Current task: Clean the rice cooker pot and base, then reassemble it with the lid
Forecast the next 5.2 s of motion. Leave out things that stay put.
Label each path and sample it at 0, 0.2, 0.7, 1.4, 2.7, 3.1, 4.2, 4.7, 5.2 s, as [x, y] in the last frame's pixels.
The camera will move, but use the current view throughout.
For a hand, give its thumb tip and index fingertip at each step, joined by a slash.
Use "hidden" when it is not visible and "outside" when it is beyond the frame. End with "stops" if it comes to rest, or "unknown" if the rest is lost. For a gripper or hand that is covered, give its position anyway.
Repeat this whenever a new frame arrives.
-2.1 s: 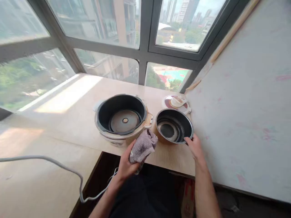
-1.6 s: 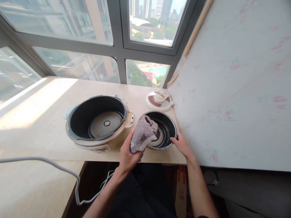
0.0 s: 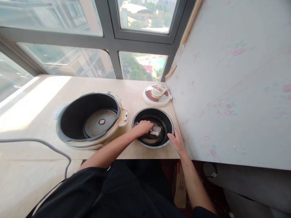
gray-purple cleaning cloth: [154, 130] [154, 123] [152, 121] [153, 125] [152, 131] [144, 125] [155, 140] [160, 138] [151, 146]
left hand: [148, 130]/[151, 128] [147, 126]/[150, 118] [149, 126]/[150, 117] [153, 124]/[154, 121] [152, 136]/[156, 141] [144, 133]/[144, 136] [159, 139]/[158, 138] [155, 142]/[158, 140] [138, 141]/[145, 144]

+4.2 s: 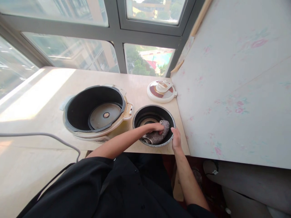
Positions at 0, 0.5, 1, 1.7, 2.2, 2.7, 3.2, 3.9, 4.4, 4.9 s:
gray-purple cleaning cloth: [157, 135] [163, 133] [154, 141] [158, 141] [169, 136] [164, 136] [157, 142] [155, 137] [162, 139] [158, 131]
left hand: [161, 134]/[161, 133] [158, 137]/[161, 136] [141, 136]/[149, 139] [155, 148]/[155, 138] [170, 143]/[168, 137] [171, 135]/[169, 130] [154, 143]/[158, 143] [161, 144]/[162, 142] [162, 147]/[161, 137] [155, 132]/[157, 126]
right hand: [171, 127]/[168, 127] [176, 127]/[173, 125] [175, 126]/[176, 124] [172, 120]/[171, 120] [176, 127]/[174, 128] [176, 126]/[172, 126] [176, 126]/[172, 126] [175, 126]/[172, 126] [175, 125]/[173, 125] [175, 133]/[177, 122]

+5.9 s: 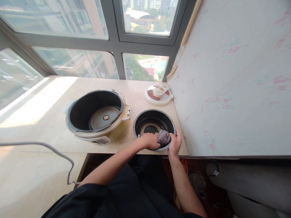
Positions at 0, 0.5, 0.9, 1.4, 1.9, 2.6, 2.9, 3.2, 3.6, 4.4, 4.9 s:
inner rice cooker pot: [155, 130] [155, 130] [156, 128] [158, 127] [158, 127] [158, 125] [157, 127] [157, 127] [159, 130] [161, 128] [159, 128]
gray-purple cleaning cloth: [163, 138] [148, 132] [148, 120] [156, 119] [158, 124] [152, 132] [134, 136] [133, 132] [136, 133] [140, 126] [144, 144]
left hand: [159, 145]/[156, 138] [152, 135]/[152, 134] [153, 127]/[152, 128] [159, 125]/[158, 128] [158, 119]/[161, 117] [143, 139]/[144, 127] [137, 142]/[132, 135] [135, 138]/[132, 132] [136, 139]/[134, 131] [139, 124]/[137, 119] [143, 144]/[137, 137]
right hand: [171, 133]/[174, 126] [171, 133]/[174, 126] [172, 134]/[176, 127] [172, 135]/[177, 129] [173, 134]/[181, 130] [173, 135]/[179, 130] [172, 135]/[172, 129] [174, 134]/[173, 131] [178, 131]/[177, 127] [179, 128]/[177, 124] unknown

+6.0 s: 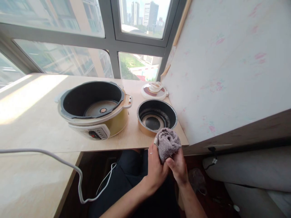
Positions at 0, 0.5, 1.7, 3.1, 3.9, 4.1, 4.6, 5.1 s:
gray-purple cleaning cloth: [168, 143] [172, 149] [161, 143] [174, 141] [174, 144] [169, 146] [164, 148] [175, 142]
left hand: [169, 157]/[161, 141] [144, 128]/[137, 118] [145, 123]/[139, 109] [143, 122]/[140, 107] [145, 119]/[136, 111] [150, 125]/[134, 116] [147, 127]/[133, 112] [143, 126]/[134, 109]
right hand: [167, 157]/[171, 140] [179, 146]/[182, 143] [159, 141]/[169, 137] [175, 137]/[179, 131] [176, 138]/[182, 134] [171, 142]/[180, 136] [164, 144]/[171, 138] [178, 136]/[180, 129]

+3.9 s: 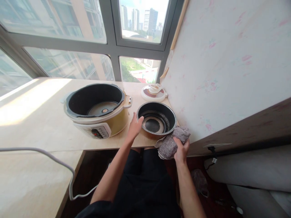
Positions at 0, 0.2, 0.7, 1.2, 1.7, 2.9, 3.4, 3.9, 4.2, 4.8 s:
gray-purple cleaning cloth: [172, 143] [168, 145] [163, 146] [174, 140] [174, 139] [168, 144] [174, 139] [166, 144] [162, 145] [172, 135]
left hand: [144, 118]/[136, 111] [149, 124]/[134, 116] [146, 126]/[133, 112] [142, 125]/[134, 109] [140, 123]/[134, 108] [142, 128]/[138, 113] [138, 123]/[140, 111] [149, 127]/[136, 117] [145, 128]/[136, 115] [142, 127]/[137, 113]
right hand: [174, 136]/[180, 133] [170, 140]/[178, 135] [163, 142]/[170, 137] [177, 134]/[179, 128] [176, 134]/[180, 129] [168, 141]/[173, 135] [176, 133]/[178, 129] [165, 142]/[175, 138] [160, 144]/[170, 138] [171, 131]/[178, 127]

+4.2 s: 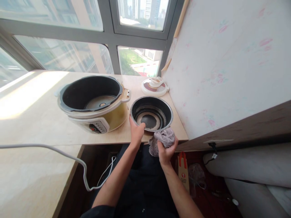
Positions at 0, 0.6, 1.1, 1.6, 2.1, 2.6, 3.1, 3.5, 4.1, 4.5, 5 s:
gray-purple cleaning cloth: [162, 140] [172, 131] [171, 133] [159, 141] [167, 136] [178, 125] [167, 139] [154, 149] [180, 138] [172, 142] [177, 132]
left hand: [144, 124]/[135, 110] [141, 122]/[136, 108] [139, 118]/[139, 106] [146, 121]/[135, 111] [140, 120]/[139, 107] [137, 116]/[140, 109] [137, 111]/[138, 107] [138, 115]/[137, 110] [143, 122]/[133, 108] [160, 136]/[154, 134] [157, 115]/[154, 118]
right hand: [159, 140]/[170, 134] [172, 127]/[179, 123] [174, 128]/[180, 124] [165, 135]/[172, 132] [175, 128]/[178, 126] [180, 118]/[182, 116] [173, 130]/[179, 128] [162, 140]/[166, 137] [186, 133]/[192, 130] [176, 135]/[182, 132] [183, 126]/[186, 123]

